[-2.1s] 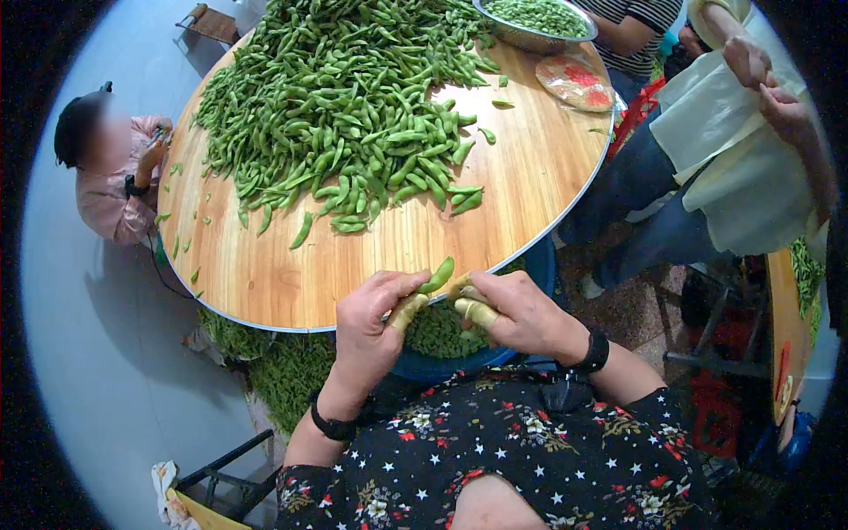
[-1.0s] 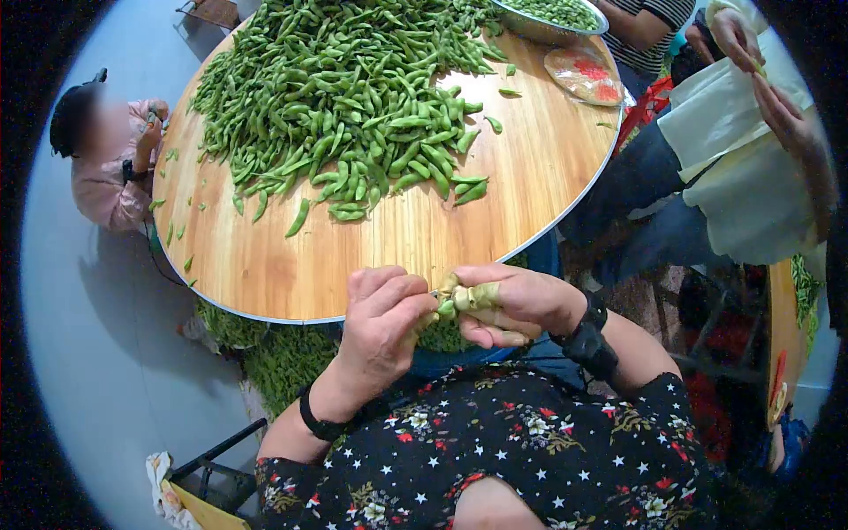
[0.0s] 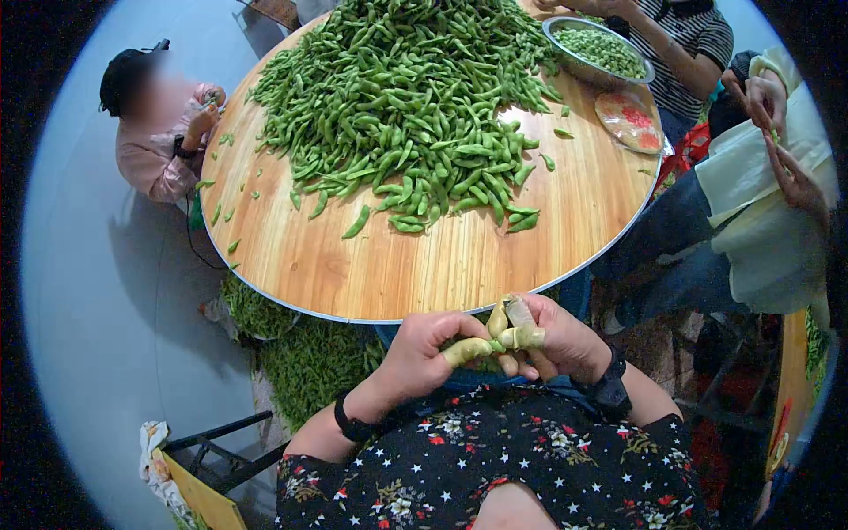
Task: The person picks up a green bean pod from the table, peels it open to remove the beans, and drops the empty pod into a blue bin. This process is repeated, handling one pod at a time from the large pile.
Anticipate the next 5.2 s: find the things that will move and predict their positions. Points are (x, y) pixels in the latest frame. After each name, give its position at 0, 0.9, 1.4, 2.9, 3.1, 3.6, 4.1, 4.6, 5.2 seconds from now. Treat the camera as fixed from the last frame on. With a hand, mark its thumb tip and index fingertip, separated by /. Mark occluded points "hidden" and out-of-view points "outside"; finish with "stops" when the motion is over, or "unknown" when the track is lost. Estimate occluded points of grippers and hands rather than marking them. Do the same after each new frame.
small wooden-handled knife: (521, 318) (492, 343) (478, 330) (521, 302) (503, 281) (499, 296) (504, 332) (507, 341) (518, 308)
green bean pod: (496, 346) (416, 367) (441, 343) hidden hidden hidden hidden hidden hidden
green bean pod: hidden hidden hidden hidden (452, 229) (472, 275) (480, 315) (484, 309) (498, 313)
left hand: (484, 349)/(485, 342) (412, 368)/(405, 360) (438, 347)/(434, 337) (356, 185)/(355, 179) (437, 252)/(443, 225) (461, 302)/(470, 256) (470, 339)/(479, 295) (472, 329)/(476, 309) (479, 329)/(489, 309)
right hand: (504, 338)/(497, 338) (492, 357)/(482, 347) (452, 350)/(453, 336) (511, 309)/(490, 296) (497, 288)/(473, 266) (493, 295)/(477, 283) (493, 317)/(475, 312) (491, 322)/(481, 323) (502, 321)/(511, 297)

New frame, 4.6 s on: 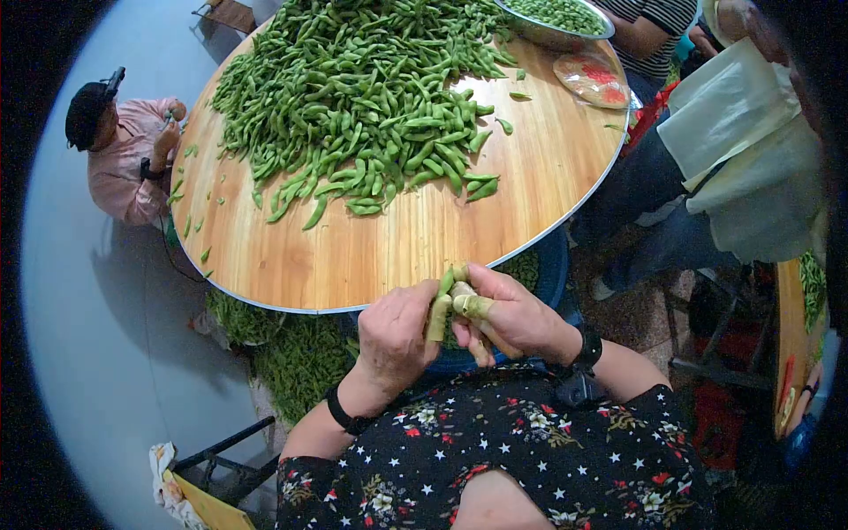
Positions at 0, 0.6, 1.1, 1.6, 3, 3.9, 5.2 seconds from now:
small wooden-handled knife: (474, 315) (482, 279) (488, 272) (491, 285) (480, 315) (476, 283) (475, 299)
green bean pod: (445, 284) (460, 287) (456, 282) (438, 287) (384, 368) hidden hidden
green bean pod: (315, 212) (315, 212) (315, 212) (315, 212) (315, 212) (444, 264) (450, 283)
left hand: (436, 306)/(436, 285) (443, 305)/(451, 283) (455, 300)/(448, 272) (443, 300)/(445, 292) (384, 366)/(377, 350) (433, 280)/(441, 251) (436, 292)/(441, 286)
right hand: (454, 297)/(444, 299) (466, 294)/(473, 268) (469, 291)/(481, 286) (472, 302)/(475, 288) (469, 333)/(466, 325) (470, 278)/(450, 276) (467, 295)/(458, 301)

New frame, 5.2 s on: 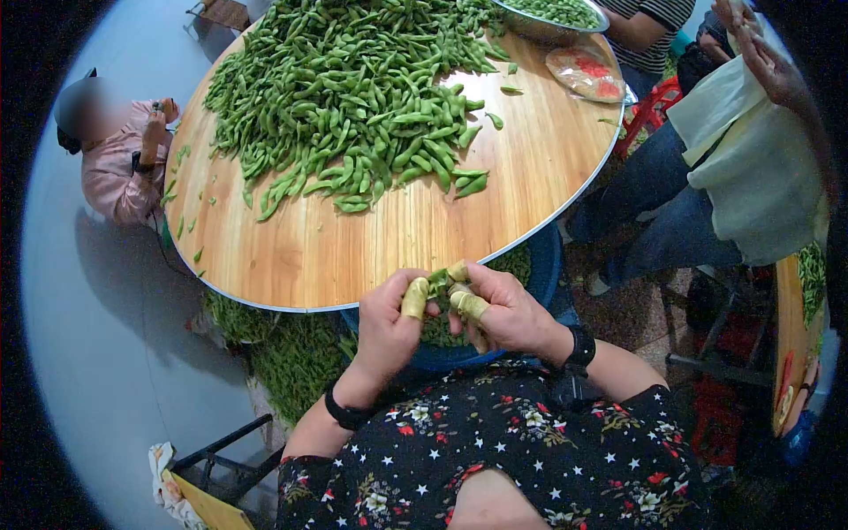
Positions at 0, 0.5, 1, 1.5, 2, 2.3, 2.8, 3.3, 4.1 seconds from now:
small wooden-handled knife: (462, 297) (466, 294) (466, 312) (462, 304) (446, 262) (446, 261) (458, 302) (456, 292) hidden
green bean pod: (439, 281) (447, 297) (369, 351) hidden hidden hidden hidden hidden hidden
green bean pod: hidden hidden hidden hidden (392, 223) (420, 244) (424, 274) (431, 276) hidden
left hand: (424, 290)/(429, 283) (436, 317)/(442, 291) (357, 357)/(355, 339) (294, 103)/(297, 98) (376, 234)/(385, 212) (409, 260)/(418, 231) (405, 273)/(430, 258) (415, 281)/(424, 276) (344, 318)/(341, 292)
right hand: (454, 293)/(446, 299) (455, 311)/(460, 288) (467, 317)/(456, 307) (454, 314)/(448, 306) (442, 269)/(421, 259) (441, 263)/(424, 252) (444, 274)/(424, 270) (445, 288)/(437, 286) (478, 307)/(477, 297)

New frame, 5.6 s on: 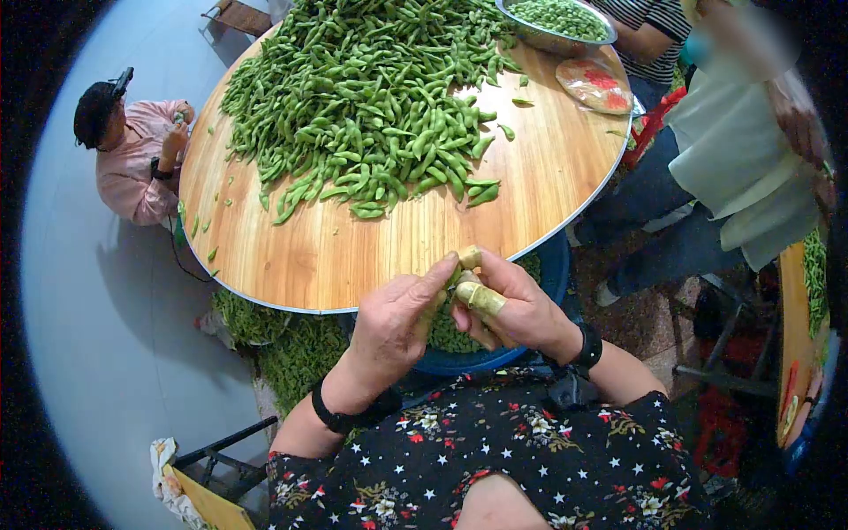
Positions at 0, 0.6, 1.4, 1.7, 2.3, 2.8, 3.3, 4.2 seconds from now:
small wooden-handled knife: (470, 282) (470, 321) (468, 305) (463, 311) hidden hidden (479, 296) (472, 303)
green bean pod: (452, 278) (439, 296) (444, 309) (446, 311) (375, 334) hidden hidden hidden
green bean pod: hidden hidden hidden hidden hidden hidden (425, 244) (447, 297)
left hand: (426, 299)/(450, 258) (430, 318)/(434, 280) (433, 327)/(441, 297) (442, 332)/(446, 305) (360, 342)/(367, 317) (413, 162)/(417, 160) (407, 259)/(420, 242) (430, 320)/(433, 302)
right hand: (462, 284)/(446, 278) (454, 294)/(440, 299) (456, 322)/(463, 299) (458, 321)/(463, 307) (480, 316)/(478, 305) (474, 314)/(474, 300) (472, 307)/(453, 287) (468, 312)/(470, 299)

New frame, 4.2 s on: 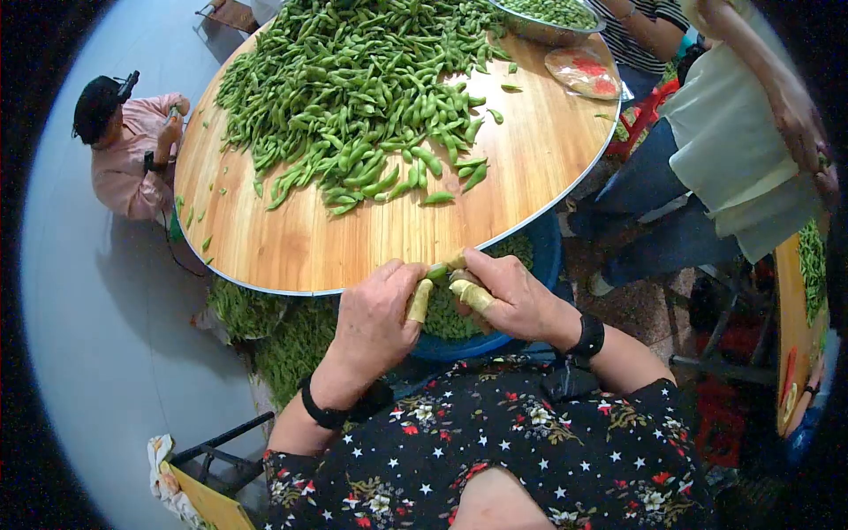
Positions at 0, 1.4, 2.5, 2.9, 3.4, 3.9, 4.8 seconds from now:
small wooden-handled knife: (462, 278) (474, 285) hidden hidden (465, 298) (495, 316) (466, 235)
green bean pod: (437, 273) (455, 287) (442, 292) (446, 306) (444, 286) (358, 361) hidden
left hand: (421, 297)/(423, 278) (446, 303)/(447, 283) (429, 304)/(432, 288) (430, 322)/(437, 303) (432, 305)/(438, 278) (357, 368)/(356, 345) (410, 202)/(415, 180)
right hand: (459, 287)/(461, 275) (462, 293)/(462, 278) (458, 304)/(457, 294) (460, 303)/(461, 301) (443, 301)/(446, 293) (483, 296)/(463, 294) (463, 235)/(446, 222)

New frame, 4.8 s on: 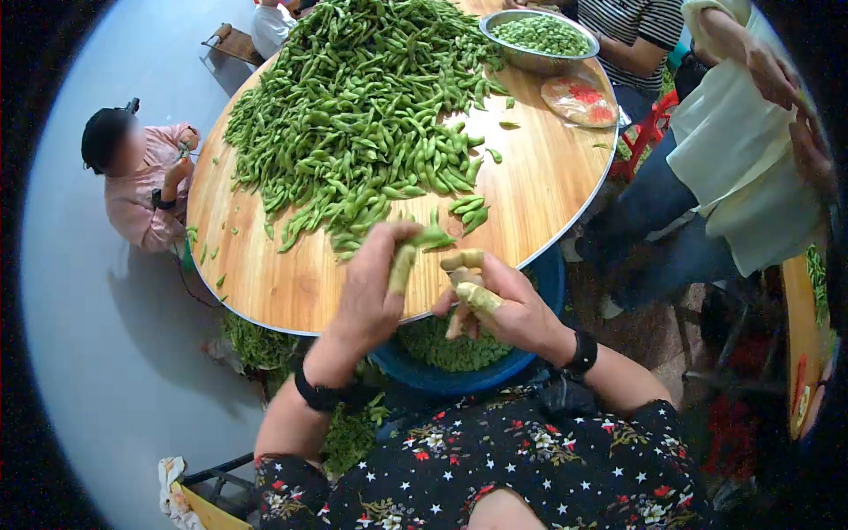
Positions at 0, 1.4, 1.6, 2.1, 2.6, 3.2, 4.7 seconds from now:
small wooden-handled knife: (465, 282) (480, 346) (479, 345) (481, 327) (485, 325) (494, 334) (482, 331)
green bean pod: (423, 238) (448, 324) (444, 322) (456, 321) (462, 324) (467, 327) (467, 334)
left hand: (411, 253)/(415, 232) (433, 332)/(449, 305) (439, 340)/(429, 304) (446, 344)/(450, 328) (457, 347)/(458, 334) (454, 344)/(455, 331) (467, 368)/(461, 360)
right hand: (462, 283)/(447, 269) (461, 321)/(446, 327) (460, 320)/(446, 327) (466, 335)/(459, 330) (470, 334)/(463, 327) (463, 330)/(462, 325) (472, 351)/(465, 344)

